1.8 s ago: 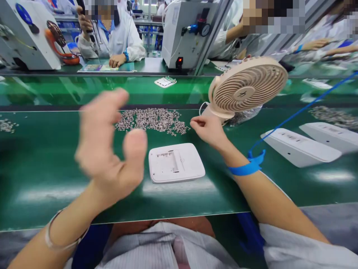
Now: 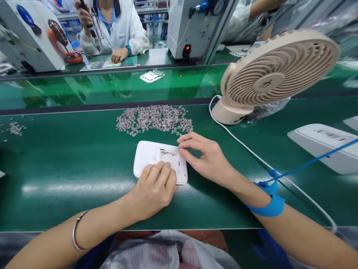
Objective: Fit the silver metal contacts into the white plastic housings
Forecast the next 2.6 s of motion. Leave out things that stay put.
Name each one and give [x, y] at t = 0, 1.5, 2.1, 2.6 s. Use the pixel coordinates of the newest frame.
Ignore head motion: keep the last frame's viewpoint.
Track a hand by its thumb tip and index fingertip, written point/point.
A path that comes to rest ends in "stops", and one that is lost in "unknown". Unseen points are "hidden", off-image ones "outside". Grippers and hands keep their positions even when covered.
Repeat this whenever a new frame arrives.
left hand: [176, 181]/[172, 170] [176, 182]/[174, 168] [175, 181]/[175, 167] [167, 174]/[165, 161]
right hand: [182, 148]/[179, 154] [180, 160]/[172, 161] [179, 163]/[171, 161] [178, 148]/[178, 146]

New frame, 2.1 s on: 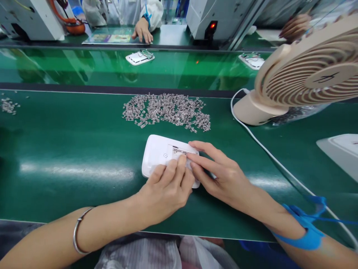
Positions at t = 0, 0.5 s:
left hand: [187, 183]/[188, 167] [178, 174]/[178, 159]
right hand: [195, 163]/[185, 161] [195, 146]/[195, 144]

